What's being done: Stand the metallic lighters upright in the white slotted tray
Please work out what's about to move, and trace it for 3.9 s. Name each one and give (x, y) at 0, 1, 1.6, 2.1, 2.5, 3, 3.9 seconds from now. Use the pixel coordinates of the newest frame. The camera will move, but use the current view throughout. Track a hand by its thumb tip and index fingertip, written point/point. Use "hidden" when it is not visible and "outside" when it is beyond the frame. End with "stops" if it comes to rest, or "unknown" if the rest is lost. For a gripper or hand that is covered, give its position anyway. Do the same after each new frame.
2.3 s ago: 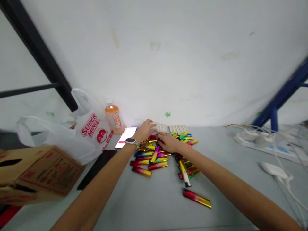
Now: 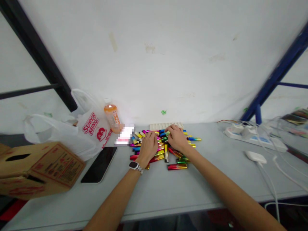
silver and gold lighter: hidden (167, 131) (172, 139) (171, 139) (165, 134) (164, 118) (164, 121)
left hand: (156, 136)/(159, 137) (156, 135)/(158, 135) (160, 138)/(162, 139) (159, 138)/(161, 139) (159, 144)/(156, 143) (160, 145)/(156, 145) (159, 138)/(157, 138)
right hand: (170, 135)/(165, 133) (168, 127)/(168, 126) (170, 132)/(171, 143) (171, 131)/(171, 143) (165, 133)/(166, 135) (165, 118)/(163, 116) (164, 119)/(163, 118)

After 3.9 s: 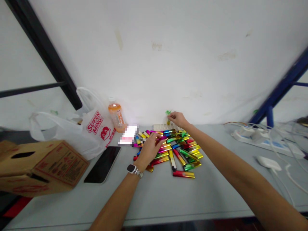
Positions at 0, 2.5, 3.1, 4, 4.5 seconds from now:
magenta and gold lighter: hidden (176, 138) (176, 139) (179, 128) (166, 120)
left hand: (164, 139)/(162, 139) (168, 142)/(167, 146) (168, 143)/(169, 140) (166, 135)/(163, 135) unknown
right hand: (169, 119)/(167, 118) (175, 133)/(176, 144) (179, 130)/(171, 134) (177, 127)/(177, 126) (163, 117)/(165, 117)

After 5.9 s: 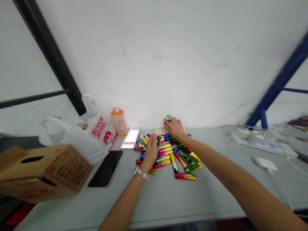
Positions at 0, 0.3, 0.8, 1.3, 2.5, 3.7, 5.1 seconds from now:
green and gold lighter: (158, 141) (157, 140) (165, 140) (180, 140) (174, 140) (163, 125) (164, 124)
green and gold lighter: hidden hidden hidden hidden hidden (158, 146) (169, 137)
left hand: (156, 133)/(161, 139) (154, 132)/(161, 137) (157, 134)/(164, 133) (161, 136)/(167, 141) (164, 138)/(167, 145) (162, 147)/(162, 145) (169, 140)/(170, 136)
right hand: (166, 125)/(165, 119) (167, 125)/(166, 119) (171, 137)/(171, 138) (178, 136)/(180, 143) (175, 136)/(170, 134) (163, 122)/(162, 123) (170, 140)/(169, 138)

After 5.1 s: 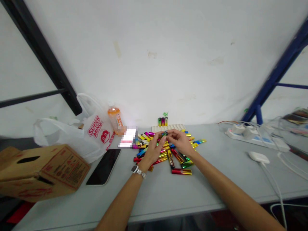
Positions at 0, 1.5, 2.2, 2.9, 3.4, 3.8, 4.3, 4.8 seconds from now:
green and gold lighter: (164, 134) (170, 139) (158, 123) stops
magenta and gold lighter: hidden hidden hidden hidden (152, 128) (152, 126) (171, 132) (173, 133)
silver and gold lighter: hidden hidden hidden hidden hidden (151, 143) (158, 145) (159, 145)
right hand: (165, 137)/(164, 135) (167, 142)/(166, 140) (160, 122)/(160, 122) (155, 120)/(154, 120) (150, 134)/(150, 129) (151, 128)/(154, 128) (167, 129)/(170, 137) (169, 131)/(171, 138)

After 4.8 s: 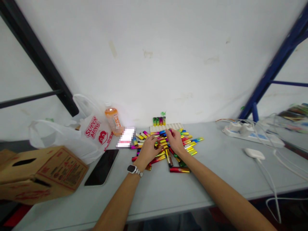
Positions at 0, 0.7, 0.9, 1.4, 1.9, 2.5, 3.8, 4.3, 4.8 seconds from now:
magenta and gold lighter: (170, 132) (160, 127) (154, 125) (151, 122) stops
silver and gold lighter: (157, 144) (156, 145) (156, 146) (154, 145) (153, 142) (159, 133) hidden (174, 126) (168, 120)
left hand: (163, 146)/(160, 145) (162, 148)/(159, 146) (160, 150)/(159, 147) (152, 147)/(158, 145) (156, 142)/(159, 141) (160, 137)/(156, 136) (167, 142)/(165, 148) stops
right hand: (166, 130)/(169, 137) (157, 128)/(158, 126) (152, 122)/(152, 120) (150, 120)/(149, 120) (150, 120)/(150, 120) (163, 132)/(163, 132) unknown

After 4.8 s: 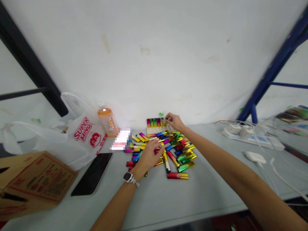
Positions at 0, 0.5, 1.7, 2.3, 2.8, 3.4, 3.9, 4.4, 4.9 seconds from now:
blue and gold lighter: hidden hidden (166, 128) (177, 136) (179, 138) (180, 137) (174, 127) (169, 121) (168, 121)
right hand: (166, 121)/(166, 120) (166, 121)/(165, 118) (160, 129)/(162, 129) (179, 128)/(175, 141) (182, 128)/(177, 141) (181, 128)/(177, 138) (174, 126)/(174, 124) (169, 120)/(169, 119) (170, 121)/(168, 117)

